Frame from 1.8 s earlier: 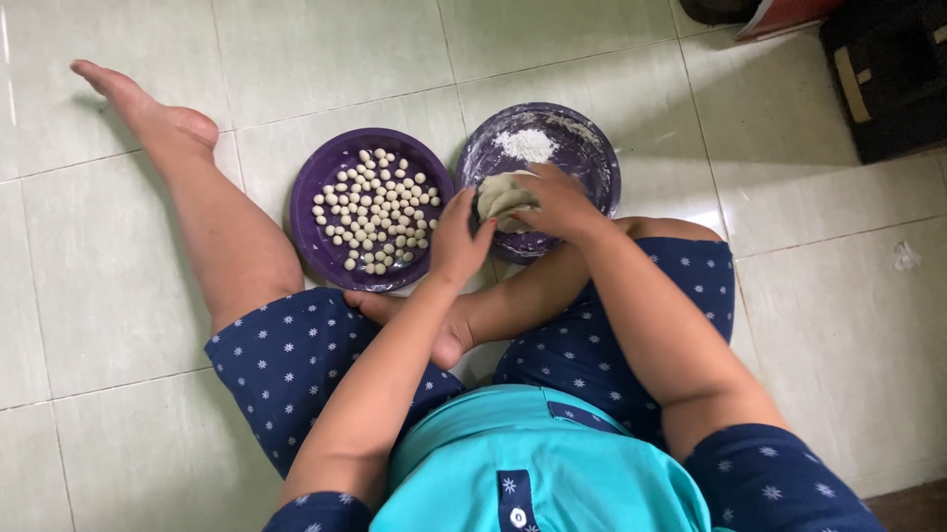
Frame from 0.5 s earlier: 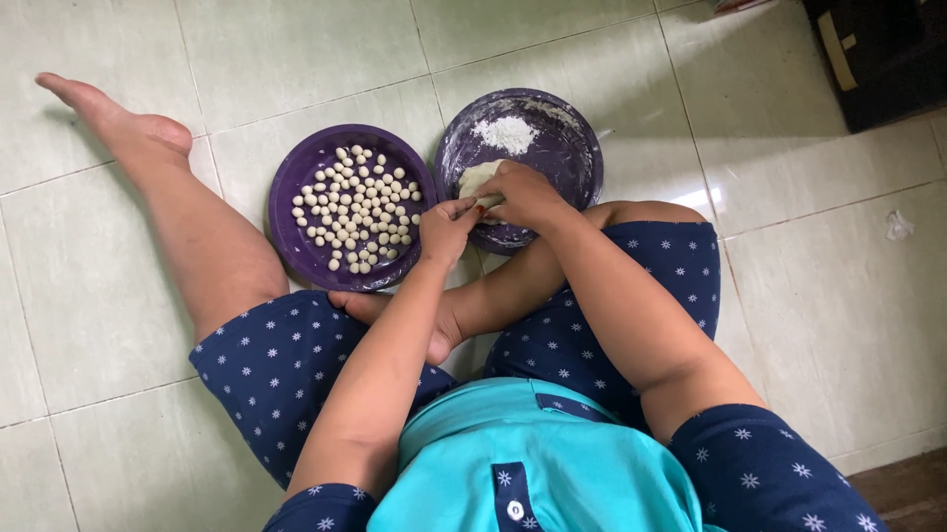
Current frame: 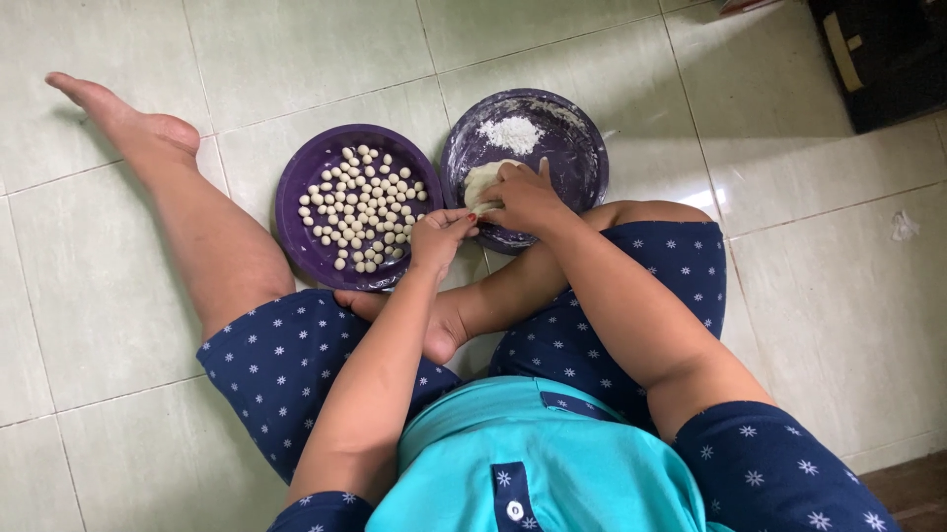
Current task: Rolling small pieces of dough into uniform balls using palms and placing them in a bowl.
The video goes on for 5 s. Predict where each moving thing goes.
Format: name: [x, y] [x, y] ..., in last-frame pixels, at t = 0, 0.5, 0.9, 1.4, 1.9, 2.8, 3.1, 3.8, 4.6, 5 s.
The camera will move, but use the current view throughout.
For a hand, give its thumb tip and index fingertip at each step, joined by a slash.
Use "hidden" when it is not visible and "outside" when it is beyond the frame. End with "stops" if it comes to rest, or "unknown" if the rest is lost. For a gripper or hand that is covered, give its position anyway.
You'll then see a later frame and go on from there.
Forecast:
small piece of dough: [476, 213] [443, 237] [447, 238] [425, 277] hidden hidden hidden hidden hidden hidden
left hand: [474, 215]/[468, 213] [407, 227]/[433, 226] [404, 234]/[436, 227] [383, 246]/[430, 221] [397, 250]/[446, 218] [397, 259]/[424, 207] [383, 253]/[411, 202] [419, 262]/[440, 210] [384, 258]/[408, 204] [385, 250]/[410, 201]
right hand: [487, 217]/[486, 204] [483, 213]/[477, 189] [452, 239]/[448, 233] [433, 278]/[419, 237] [454, 263]/[420, 204] [487, 228]/[451, 181] [469, 281]/[432, 220] [483, 238]/[450, 179] [482, 217]/[459, 174] [473, 253]/[451, 202]

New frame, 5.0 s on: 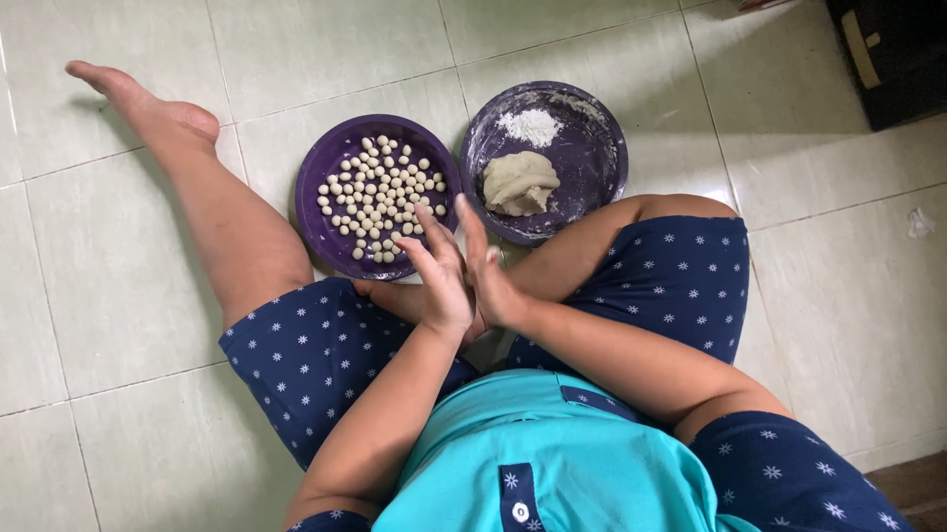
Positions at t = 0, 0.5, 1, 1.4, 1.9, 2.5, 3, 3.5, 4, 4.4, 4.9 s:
large lump of dough: [519, 182] [519, 182] [519, 182] [519, 182] [519, 182] [496, 191] [499, 187] [503, 187] [521, 182] [532, 202] [532, 202]
small piece of dough: hidden hidden hidden hidden hidden hidden hidden [487, 215] [461, 239] [457, 246] hidden
left hand: [401, 240]/[426, 191] [403, 246]/[427, 206] [408, 246]/[449, 207] [435, 248]/[452, 225] [405, 223]/[427, 214] [492, 233]/[483, 209] [492, 214]/[490, 206] [487, 220]/[488, 216] [451, 234]/[460, 231] [433, 237]/[466, 231] [427, 214]/[472, 207]
right hand: [490, 245]/[467, 194] [498, 224]/[472, 180] [482, 242]/[455, 190] [458, 263]/[438, 204] [508, 201]/[497, 158] [514, 212]/[503, 183] [512, 216]/[497, 202] [510, 211]/[505, 203] [494, 220]/[489, 191] [465, 244]/[461, 235] [455, 260]/[447, 250]

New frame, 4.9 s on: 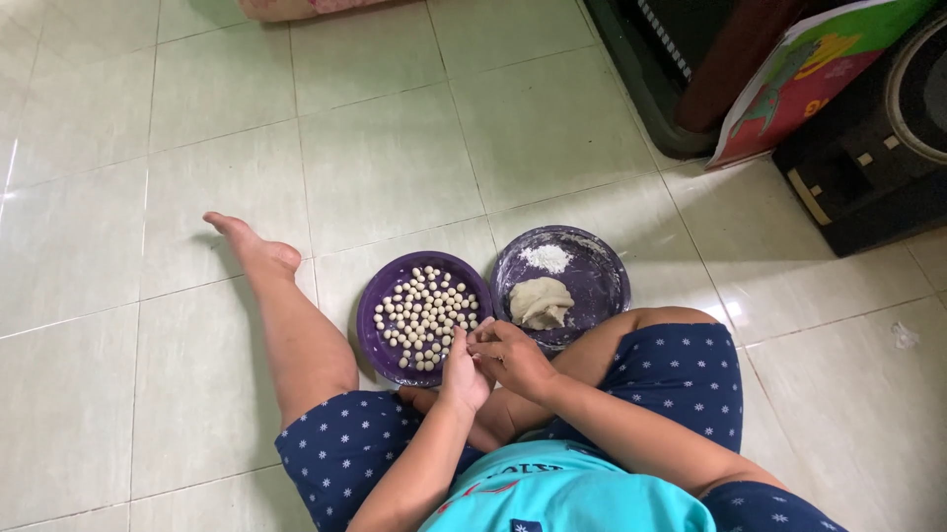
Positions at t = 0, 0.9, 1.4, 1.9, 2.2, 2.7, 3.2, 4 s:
left hand: [454, 323]/[491, 317] [455, 314]/[494, 316] [449, 301]/[490, 286] [449, 307]/[472, 288] [424, 296]/[448, 274] [426, 297]/[458, 279] [425, 300]/[458, 276] [443, 300]/[490, 287]
right hand: [478, 356]/[471, 348] [489, 321]/[466, 283] [486, 301]/[466, 266] [491, 309]/[468, 272] [486, 329]/[462, 288] [484, 325]/[457, 282] [489, 329]/[458, 284] [459, 307]/[459, 263]

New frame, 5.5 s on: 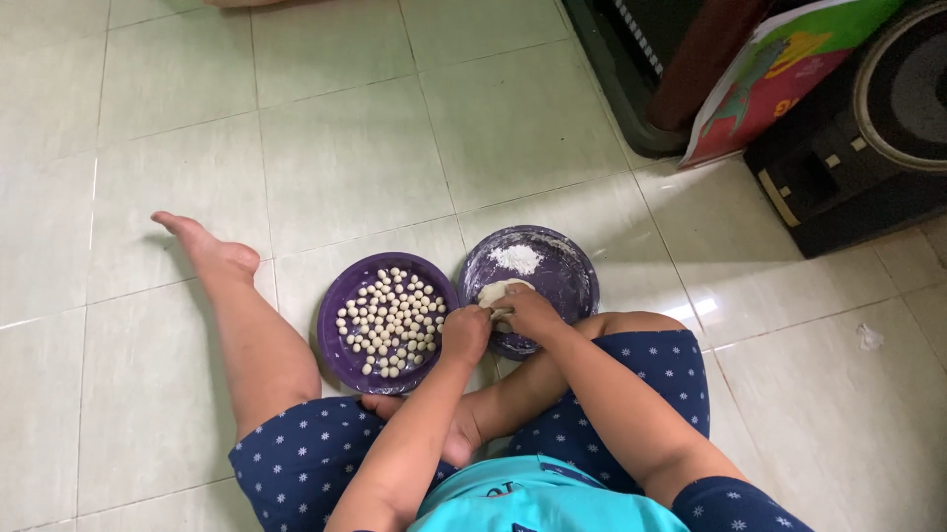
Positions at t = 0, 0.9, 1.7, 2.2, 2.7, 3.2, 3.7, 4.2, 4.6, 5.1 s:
small piece of dough: hidden [480, 321] [460, 342] hidden hidden hidden hidden hidden hidden hidden
left hand: [488, 319]/[489, 313] [479, 325]/[483, 318] [433, 335]/[456, 330] [416, 324]/[452, 315] [416, 328]/[445, 306] [389, 323]/[433, 300] [378, 329]/[405, 291] [381, 331]/[410, 292] [394, 335]/[432, 301] [390, 332]/[416, 295]
right hand: [510, 316]/[490, 304] [505, 316]/[494, 307] [462, 350]/[463, 342] [439, 374]/[435, 371] [427, 373]/[408, 330] [448, 379]/[398, 316] [464, 371]/[413, 309] [466, 355]/[416, 303] [443, 366]/[413, 301] [483, 313]/[441, 273]

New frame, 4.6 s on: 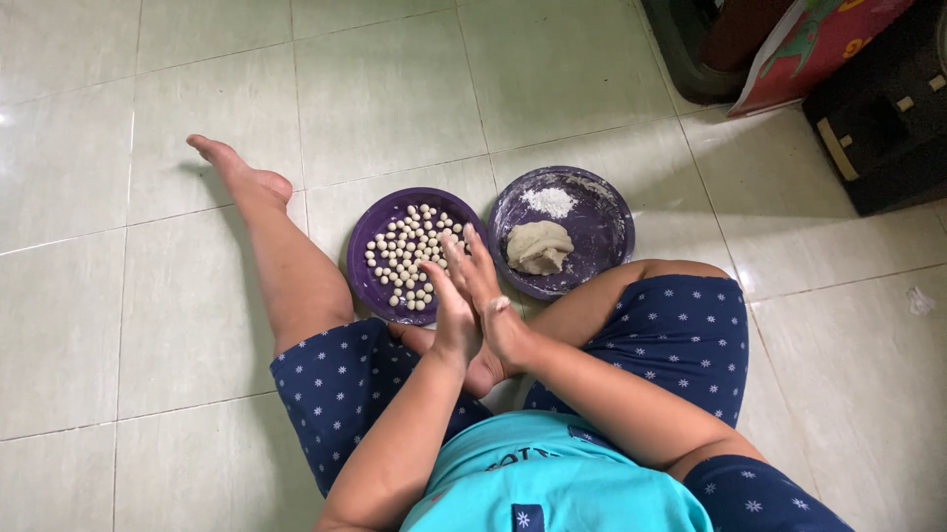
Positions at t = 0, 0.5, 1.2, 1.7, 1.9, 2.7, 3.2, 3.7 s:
large lump of dough: [539, 247] [539, 247] [539, 247] [539, 247] [539, 247] [523, 237] stops
left hand: [426, 267]/[465, 238] [423, 260]/[450, 228] [435, 269]/[459, 234] [437, 272]/[460, 236] [439, 265]/[477, 249] [505, 266]/[498, 246] [516, 251]/[516, 245] [497, 261]/[499, 260]
right hand: [477, 295]/[448, 231] [518, 249]/[476, 209] [521, 250]/[476, 208] [510, 255]/[474, 210] [478, 282]/[450, 229] [534, 242]/[531, 234] [535, 249]/[525, 242] [528, 249]/[525, 244]

